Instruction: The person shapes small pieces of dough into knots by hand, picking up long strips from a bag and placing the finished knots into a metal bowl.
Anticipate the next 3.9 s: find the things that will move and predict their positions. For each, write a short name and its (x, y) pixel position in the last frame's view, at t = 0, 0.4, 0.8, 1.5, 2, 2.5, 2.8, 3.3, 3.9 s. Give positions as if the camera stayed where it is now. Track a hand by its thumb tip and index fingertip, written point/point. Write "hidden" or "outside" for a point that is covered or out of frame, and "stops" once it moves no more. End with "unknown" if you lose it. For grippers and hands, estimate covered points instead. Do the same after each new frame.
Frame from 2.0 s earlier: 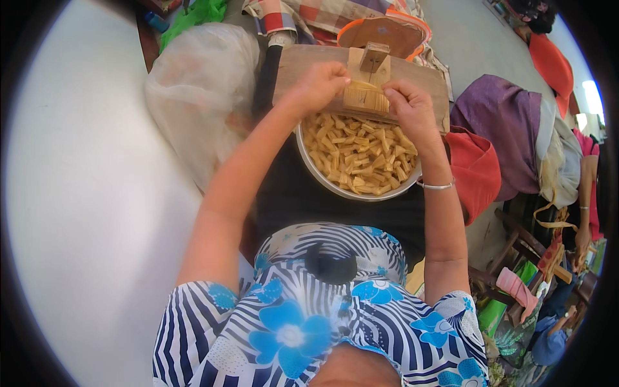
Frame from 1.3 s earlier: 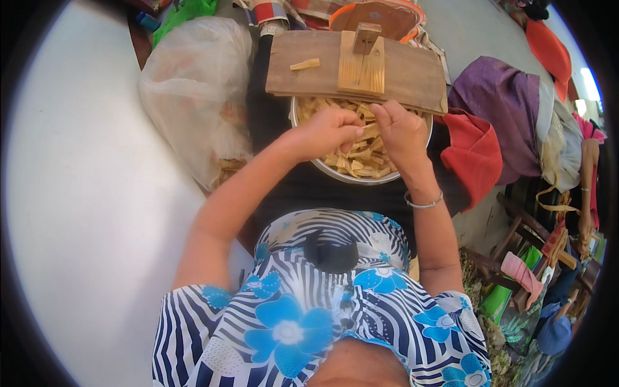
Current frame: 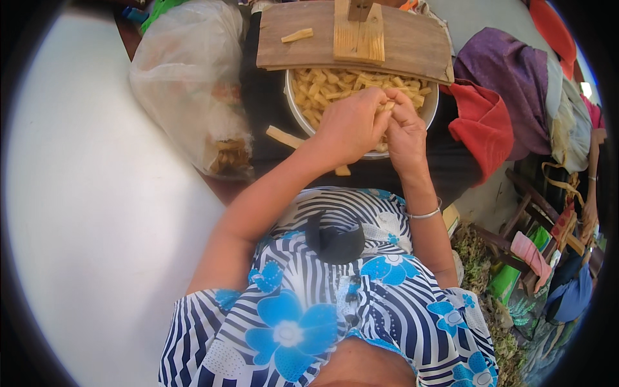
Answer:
shorter pale yellow dough strip: (385, 106) (359, 111) (369, 75) (341, 49) (355, 146) (385, 92) (383, 114) (386, 100) (367, 98)
left hand: (384, 114)/(381, 101) (350, 121)/(345, 119) (356, 74)/(355, 79) (335, 43)/(332, 42) (358, 99)/(357, 106) (384, 112)/(386, 114) (374, 116)/(380, 103) (382, 103)/(378, 97) (358, 113)/(354, 112)
right hand: (381, 112)/(376, 106) (394, 105)/(391, 91) (386, 74)/(378, 71) (383, 47)/(383, 43) (352, 150)/(348, 162) (392, 96)/(390, 97) (378, 111)/(369, 113) (384, 106)/(380, 102) (423, 76)/(420, 62)

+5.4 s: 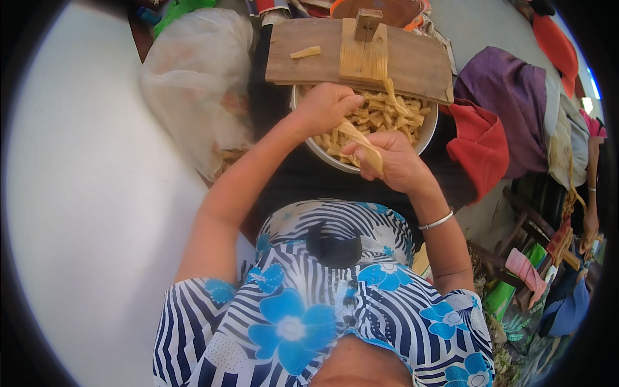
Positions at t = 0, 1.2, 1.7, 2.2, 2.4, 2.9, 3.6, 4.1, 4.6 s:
shorter pale yellow dough strip: (362, 142) (381, 137) (385, 132) (376, 118) (372, 91) (362, 60) hidden hidden hidden
left hand: (360, 94)/(351, 107) (377, 145)/(382, 128) (370, 145)/(374, 153) (368, 125)/(366, 122) (361, 90)/(360, 99) (345, 49)/(342, 50) outside (417, 133)/(418, 124) (364, 131)/(361, 124)
right hand: (356, 140)/(349, 156) (380, 131)/(365, 128) (395, 122)/(396, 116) (385, 115)/(379, 111) (386, 86)/(379, 82) (383, 60)/(385, 62) (433, 126)/(435, 119) (422, 133)/(421, 124) (414, 144)/(411, 135)

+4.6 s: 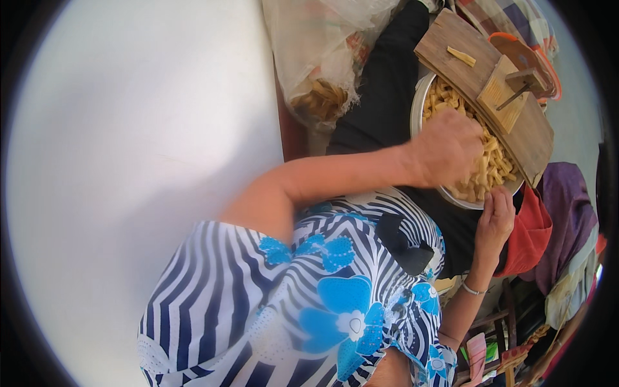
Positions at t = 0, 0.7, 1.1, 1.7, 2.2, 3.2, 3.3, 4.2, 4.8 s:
long pale yellow dough strip: hidden hidden (335, 64) (512, 158) (417, 165) (390, 76) (435, 93) (406, 116) (407, 127)
left hand: (475, 162)/(477, 155) (334, 85)/(330, 83) (348, 71)/(352, 77) (544, 298)/(541, 286) (353, 6)/(353, 14) (500, 182)/(488, 169) (519, 169)/(507, 165) (485, 166)/(501, 164) (480, 168)/(474, 172)
right hand: (491, 198)/(494, 190) (478, 207)/(487, 197) (476, 165)/(495, 155) (436, 223)/(438, 203) (464, 261)/(467, 262) (479, 193)/(475, 198) (477, 206)/(470, 207) (498, 171)/(487, 152) (514, 167)/(513, 164)

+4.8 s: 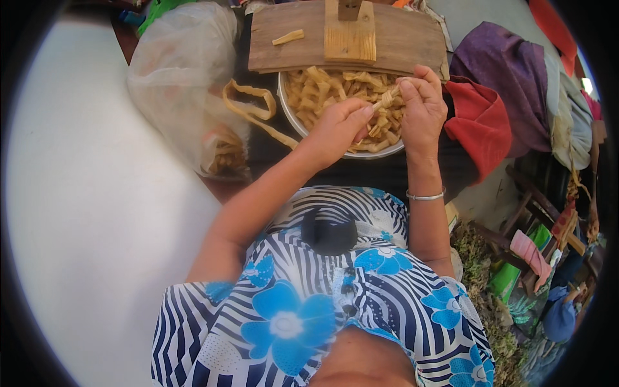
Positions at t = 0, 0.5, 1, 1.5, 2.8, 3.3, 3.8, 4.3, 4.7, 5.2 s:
long pale yellow dough strip: (280, 135) (257, 110) (249, 93) (246, 100) (274, 120) (267, 151) (359, 81) (349, 39) (323, 48) (360, 127)
left hand: (369, 112)/(371, 119) (361, 78)/(359, 76) (331, 33)/(328, 34) (355, 68)/(350, 76) (367, 102)/(364, 93) (353, 115)/(353, 129) (343, 82)/(343, 83) (333, 33)/(332, 38) (316, 43)/(311, 46) (356, 77)/(353, 85)
right hand: (402, 83)/(401, 80) (384, 76)/(378, 75) (371, 41)/(369, 38) (366, 73)/(371, 74) (369, 102)/(363, 97) (393, 77)/(389, 71) (384, 79)/(384, 86) (378, 41)/(377, 39) (392, 55)/(397, 53) (360, 124)/(350, 131)

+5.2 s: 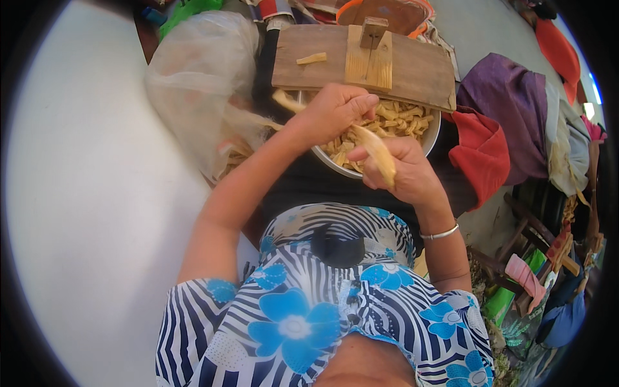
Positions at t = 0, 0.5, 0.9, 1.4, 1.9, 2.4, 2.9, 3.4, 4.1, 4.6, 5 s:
long pale yellow dough strip: (373, 150) (395, 116) (387, 132) (290, 141) (371, 90) (351, 68) (369, 139) (392, 111) (304, 143) (382, 126) (372, 79)
left hand: (374, 104)/(370, 110) (382, 128)/(386, 120) (387, 134)/(390, 125) (356, 135)/(357, 127) (358, 86)/(357, 87) (344, 65)/(338, 65) (369, 95)/(366, 100) (382, 132)/(389, 125) (384, 121)/(384, 116) (373, 130)/(369, 124) (357, 74)/(357, 73)
right hand: (375, 147)/(365, 152) (395, 119)/(396, 110) (387, 131)/(376, 129) (416, 113)/(412, 101) (394, 90)/(390, 89) (399, 83)/(400, 78) (367, 136)/(362, 150) (394, 112)/(394, 98) (390, 125)/(390, 120) (395, 108)/(390, 107) (390, 76)/(387, 77)

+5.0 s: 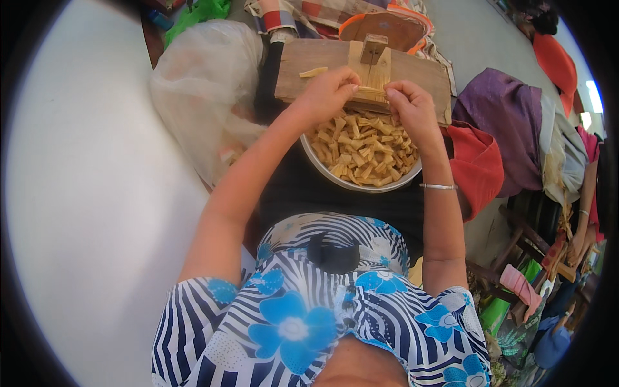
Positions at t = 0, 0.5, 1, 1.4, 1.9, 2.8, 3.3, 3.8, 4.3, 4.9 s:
long pale yellow dough strip: (370, 94) (357, 98) (368, 201) (398, 131) (374, 158) (282, 149) (297, 139) (298, 155) (378, 124) (371, 83)
left hand: (357, 88)/(357, 88) (351, 92)/(347, 91) (385, 157)/(382, 165) (398, 152)/(402, 144) (364, 164)/(370, 150) (357, 139)/(357, 134) (370, 133)/(372, 129) (369, 142)/(364, 141) (373, 119)/(371, 130) (358, 79)/(359, 82)
right hand: (388, 91)/(385, 92) (384, 95)/(387, 93) (363, 208)/(352, 202) (400, 132)/(399, 117) (374, 153)/(355, 155) (412, 113)/(409, 100) (388, 126)/(385, 120) (383, 134)/(379, 123) (390, 120)/(381, 114) (389, 85)/(386, 85)

